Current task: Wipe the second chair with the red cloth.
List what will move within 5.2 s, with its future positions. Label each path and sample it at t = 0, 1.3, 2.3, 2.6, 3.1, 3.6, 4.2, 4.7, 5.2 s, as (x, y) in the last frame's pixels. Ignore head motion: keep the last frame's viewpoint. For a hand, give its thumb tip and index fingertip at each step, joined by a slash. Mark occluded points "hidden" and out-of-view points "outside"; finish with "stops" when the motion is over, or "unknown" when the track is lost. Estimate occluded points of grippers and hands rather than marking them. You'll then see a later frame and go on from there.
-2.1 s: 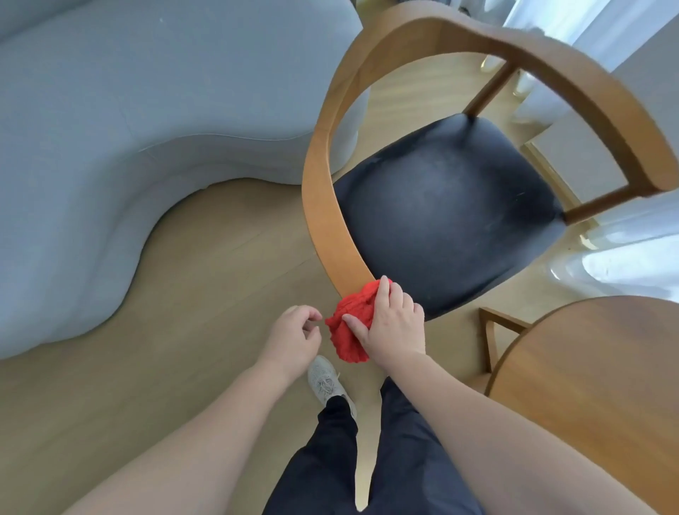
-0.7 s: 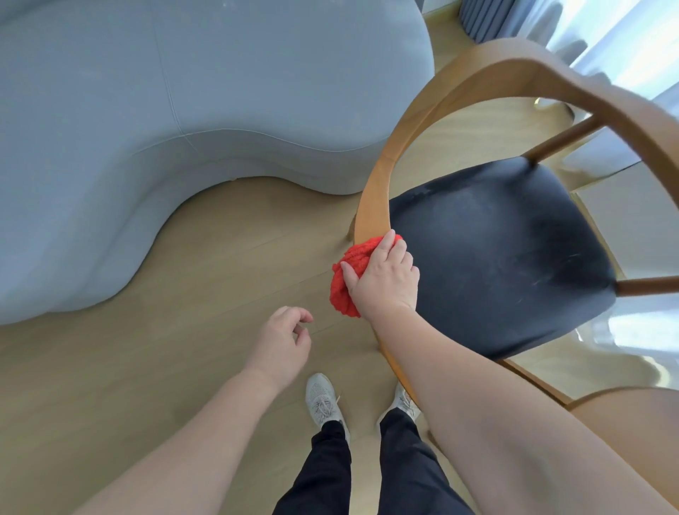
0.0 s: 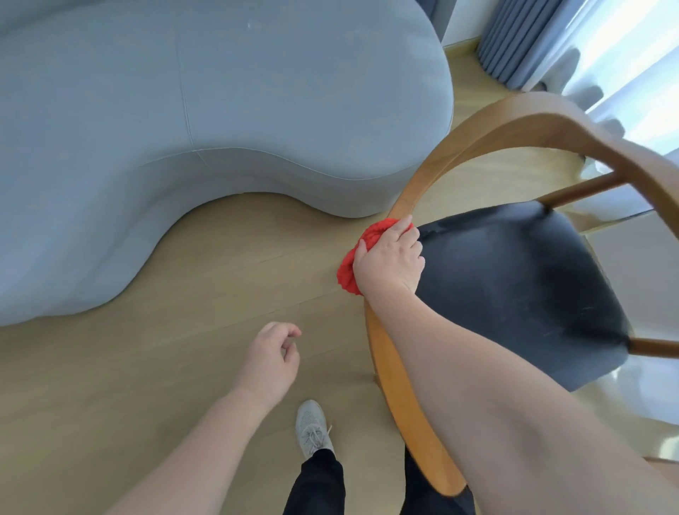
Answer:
red cloth: (368, 251) (402, 191) (470, 109) (465, 108) (490, 98) (550, 108) (586, 141) (641, 144) outside
left hand: (288, 345)/(300, 335) (386, 258)/(374, 243) (412, 183)/(399, 184) (432, 197)/(420, 175) (434, 203)/(433, 177) (428, 210)/(428, 201) (416, 212)/(425, 198) (422, 226)/(441, 217) (501, 296)/(521, 290)
right hand: (364, 239)/(413, 215) (384, 211)/(382, 207) (455, 114)/(457, 124) (473, 100)/(468, 109) (512, 81)/(496, 91) (580, 86)/(554, 102) (606, 116)/(597, 128) (632, 145)/(649, 137) (672, 201)/outside

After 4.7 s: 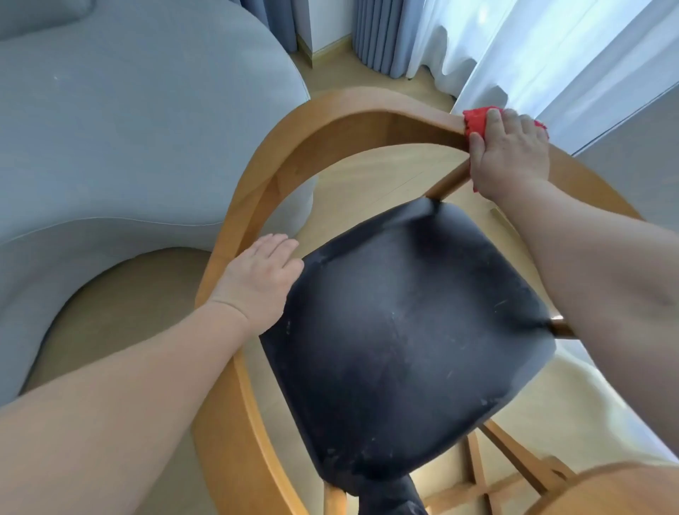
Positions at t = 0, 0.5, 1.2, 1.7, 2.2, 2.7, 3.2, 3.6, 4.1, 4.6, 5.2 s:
red cloth: (486, 125) (566, 171) (567, 204) (585, 213) (629, 268) (664, 326) (473, 251) (376, 140) (298, 188) (401, 143) (308, 176)
left hand: (262, 286)/(282, 268) (370, 350)/(390, 337) (431, 365)/(456, 354) (442, 361)/(466, 351) (445, 390)/(472, 382) (377, 390)/(404, 380) (260, 311)/(246, 260) (246, 301)/(226, 250) (233, 307)/(227, 253) stops
right hand: (475, 130)/(494, 115) (534, 182)/(560, 150) (545, 197)/(559, 152) (563, 213)/(594, 168) (609, 267)/(659, 231) (638, 312)/outside (479, 234)/(501, 208) (351, 144)/(398, 125) (279, 212)/(315, 164) (370, 154)/(424, 136) (271, 185)/(323, 150)

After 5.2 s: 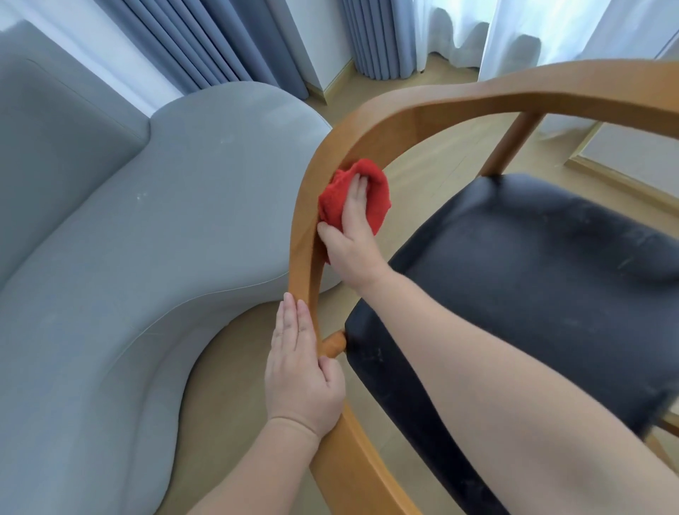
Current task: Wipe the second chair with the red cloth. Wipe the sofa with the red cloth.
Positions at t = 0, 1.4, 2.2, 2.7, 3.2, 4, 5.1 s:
red cloth: (353, 201) (367, 175) (366, 355) (468, 488) hidden hidden hidden
left hand: (322, 348)/(302, 299) (322, 344)/(301, 297) (325, 339)/(298, 299) (352, 405)/(340, 366) unknown
right hand: (322, 221)/(360, 170) (350, 161)/(384, 146) (361, 319)/(346, 335) (455, 442)/(443, 453) unknown

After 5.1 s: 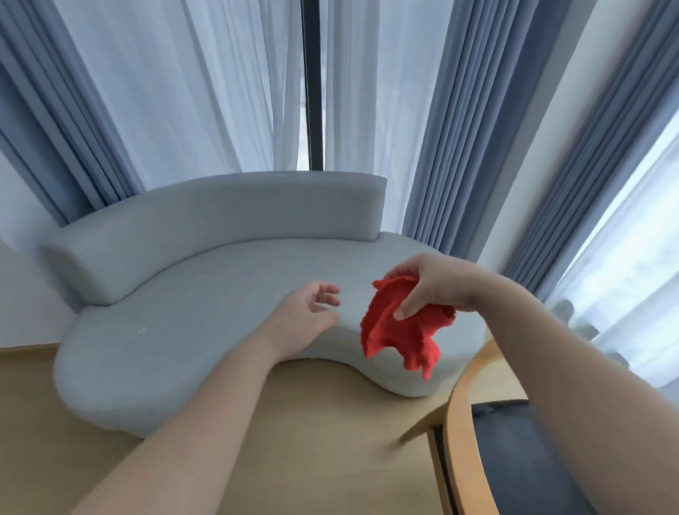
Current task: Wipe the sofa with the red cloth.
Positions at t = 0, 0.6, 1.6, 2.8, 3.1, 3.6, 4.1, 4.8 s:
red cloth: (403, 324) (353, 270) (365, 213) (441, 276) (437, 289) (438, 295) (438, 290) (451, 271)
left hand: (340, 311)/(340, 289) (342, 274)/(352, 266) (360, 198)/(368, 183) (421, 271)/(425, 271) (403, 284)/(406, 284) (400, 284)/(399, 285) (398, 281)/(398, 280) (398, 284)/(400, 279)
right hand: (394, 320)/(377, 288) (376, 198)/(371, 185) (378, 215)/(398, 195) (452, 287)/(446, 286) (431, 292)/(439, 288) (428, 293)/(434, 290) (430, 297)/(434, 290) (448, 275)/(450, 269)

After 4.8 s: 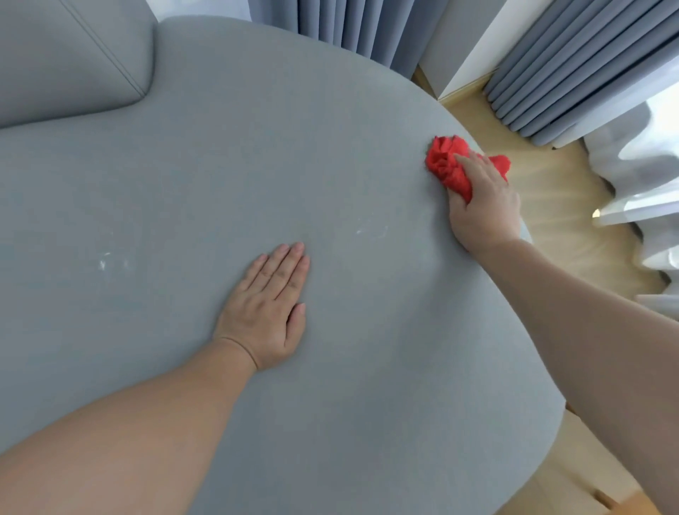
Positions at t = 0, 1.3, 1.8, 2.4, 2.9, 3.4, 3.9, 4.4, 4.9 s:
red cloth: (458, 167) (341, 203) (403, 83) (285, 234) (268, 230) (302, 39) (195, 195) (183, 55) (161, 75)
left hand: (299, 300)/(299, 257) (228, 323)/(233, 278) (228, 317)/(234, 272) (226, 320)/(233, 274) (228, 318)/(234, 274) (229, 322)/(237, 275) (228, 324)/(237, 277) (230, 324)/(239, 278) (228, 318)/(237, 272)
right hand: (451, 191)/(452, 156) (349, 222)/(335, 201) (404, 80)/(408, 76) (293, 258)/(285, 225) (279, 236)/(264, 219) (301, 30)/(304, 38) (218, 212)/(188, 190) (190, 63)/(183, 52) (159, 81)/(160, 72)

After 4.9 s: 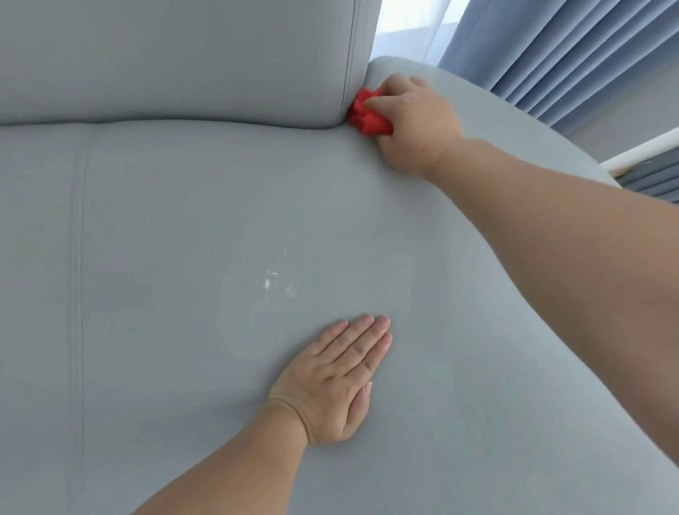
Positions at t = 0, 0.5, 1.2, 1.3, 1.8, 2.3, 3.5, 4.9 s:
red cloth: (370, 113) (328, 197) (254, 342) (238, 402) outside (268, 493) (399, 260) (448, 430)
left hand: (362, 375)/(383, 327) (342, 397)/(361, 354) (157, 481)/(176, 419) (145, 483)/(165, 421) (159, 494)/(181, 426) (183, 460)/(199, 400) (212, 416)/(224, 359) (311, 452)/(318, 393)
right hand: (370, 119)/(366, 109) (331, 217)/(323, 192) (260, 366)/(239, 326) (246, 437)/(225, 391) outside (287, 508)/(268, 477) (404, 282)/(403, 257) (458, 457)/(450, 417)

